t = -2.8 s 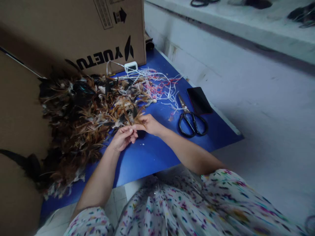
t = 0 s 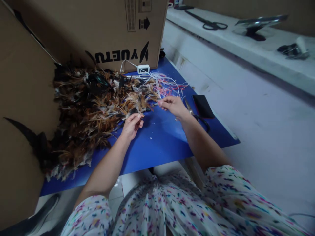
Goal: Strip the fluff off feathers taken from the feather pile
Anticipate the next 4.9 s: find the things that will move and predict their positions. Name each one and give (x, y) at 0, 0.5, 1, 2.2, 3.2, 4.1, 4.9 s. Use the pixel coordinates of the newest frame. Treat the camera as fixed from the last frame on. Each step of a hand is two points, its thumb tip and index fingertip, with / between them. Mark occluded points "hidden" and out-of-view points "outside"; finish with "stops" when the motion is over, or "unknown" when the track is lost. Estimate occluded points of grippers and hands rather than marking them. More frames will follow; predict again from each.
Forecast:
small brown feather bunch: (140, 106) (146, 111) (148, 109) (136, 107) (137, 107) (139, 107) (145, 110)
short pink string: (159, 103) (147, 118) (149, 118) (149, 114) (144, 118) stops
right hand: (158, 103)/(160, 104) (146, 118)/(149, 119) (149, 119)/(151, 120) (156, 114)/(157, 111) (155, 122)/(148, 114) (145, 122)/(145, 120) (150, 119)/(151, 121)

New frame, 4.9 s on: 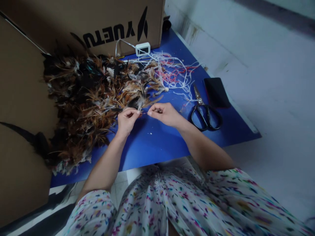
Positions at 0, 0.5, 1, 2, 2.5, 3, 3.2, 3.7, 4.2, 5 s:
small brown feather bunch: (142, 104) (150, 106) (160, 123) (149, 106) (155, 119) (156, 112) (154, 107) (151, 105) (150, 114) (154, 107)
short pink string: (144, 113) (145, 115) (150, 121) (145, 115) (149, 119) (148, 118) (146, 116) (144, 114) (147, 116) (145, 113)
left hand: (140, 112)/(141, 113) (144, 118)/(145, 121) (150, 123)/(150, 124) (143, 116)/(145, 118) (147, 121)/(149, 123) (147, 119)/(148, 120) (145, 115)/(145, 116) (142, 114)/(143, 115) (145, 119)/(147, 121) (144, 113)/(144, 114)

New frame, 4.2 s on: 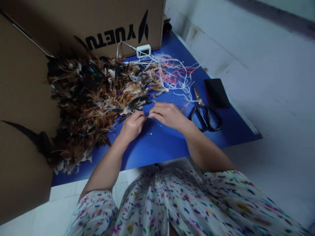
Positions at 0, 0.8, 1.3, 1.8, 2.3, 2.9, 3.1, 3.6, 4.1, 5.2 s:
small brown feather bunch: (150, 114) (154, 108) (147, 105) (145, 106) (150, 103) (150, 103) (150, 103) (149, 104) (148, 105) (148, 117)
short pink string: (147, 117) (145, 114) (141, 113) (142, 112) (144, 114) (144, 113) (145, 113) (145, 114) (145, 116) (146, 118)
left hand: (145, 119)/(147, 121) (144, 113)/(144, 114) (140, 113)/(142, 114) (142, 114)/(144, 115) (142, 114)/(144, 115) (141, 115)/(145, 115) (141, 114)/(143, 115) (144, 113)/(142, 115) stops
right hand: (151, 113)/(149, 116) (144, 118)/(151, 117) (141, 114)/(143, 114) (142, 110)/(146, 113) (145, 111)/(151, 111) (145, 112)/(151, 111) (145, 112)/(152, 111) (147, 114)/(152, 113) (145, 117)/(150, 115) (148, 116)/(149, 115)

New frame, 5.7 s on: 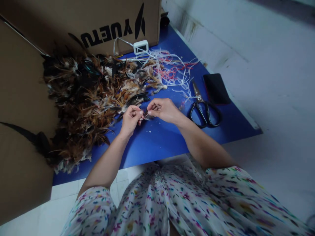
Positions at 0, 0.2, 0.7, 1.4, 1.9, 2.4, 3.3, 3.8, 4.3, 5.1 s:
small brown feather bunch: (148, 115) (148, 115) (149, 116) (150, 116) (150, 119) (149, 118) (148, 115) (147, 115) (145, 115) (151, 120)
right hand: (148, 112)/(148, 111) (148, 112)/(148, 111) (148, 111)/(148, 110) (148, 111)/(144, 109) (147, 114)/(146, 116) (148, 114)/(147, 116) (148, 117)/(146, 118) (149, 113)/(146, 114) (148, 112)/(141, 113) (144, 113)/(144, 113)

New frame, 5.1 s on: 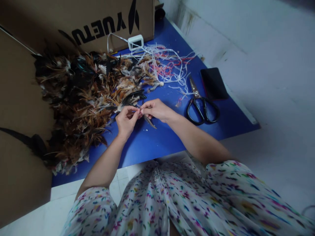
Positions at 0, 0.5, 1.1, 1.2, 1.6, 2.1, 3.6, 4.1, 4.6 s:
small brown feather bunch: (148, 119) (145, 120) (147, 117) (147, 117) (147, 114) (144, 109) (145, 108) (137, 103) (124, 97)
short pink string: (140, 112) (140, 112) (140, 112) (139, 112) (139, 111) (137, 110) (141, 108) (149, 92) hidden
left hand: (140, 110)/(137, 110) (141, 110)/(134, 110) (140, 109)/(133, 109) (140, 108)/(132, 109) (137, 108)/(130, 109) (134, 106)/(127, 108) (140, 111)/(140, 109) (136, 108)/(135, 110) (127, 102)/(128, 107)
right hand: (140, 112)/(140, 112) (140, 111)/(142, 113) (143, 110)/(142, 112) (143, 110)/(143, 112) (146, 109)/(145, 111) (148, 109)/(148, 110) (149, 107)/(147, 105) (152, 90)/(154, 92) (145, 103)/(146, 103)

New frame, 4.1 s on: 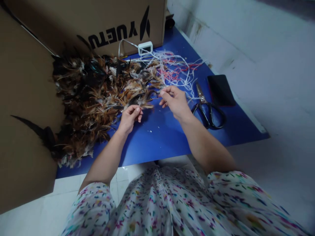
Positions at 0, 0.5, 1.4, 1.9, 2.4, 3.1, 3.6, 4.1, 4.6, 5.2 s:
small brown feather bunch: (143, 104) (131, 97) (127, 103) (56, 158) (49, 157) (45, 156) stops
black feather: hidden (140, 100) (140, 100) (140, 100) (140, 100) (140, 100) (140, 100) (133, 96) (132, 95) (142, 94)
left hand: (142, 108)/(140, 110) (134, 102)/(134, 107) (138, 116)/(136, 115) (71, 163)/(69, 162) (62, 164)/(62, 162) (54, 158)/(48, 154) (133, 110)/(135, 106) (130, 105)/(130, 101) (129, 103)/(130, 100) (136, 103)/(136, 100)
right hand: (158, 92)/(161, 94) (151, 104)/(152, 104) (151, 111)/(148, 110) (151, 113)/(148, 113) (151, 113)/(148, 112) (151, 112)/(148, 113) (151, 111)/(148, 112) (149, 109)/(147, 110) (148, 105)/(146, 103) (145, 94)/(147, 101)

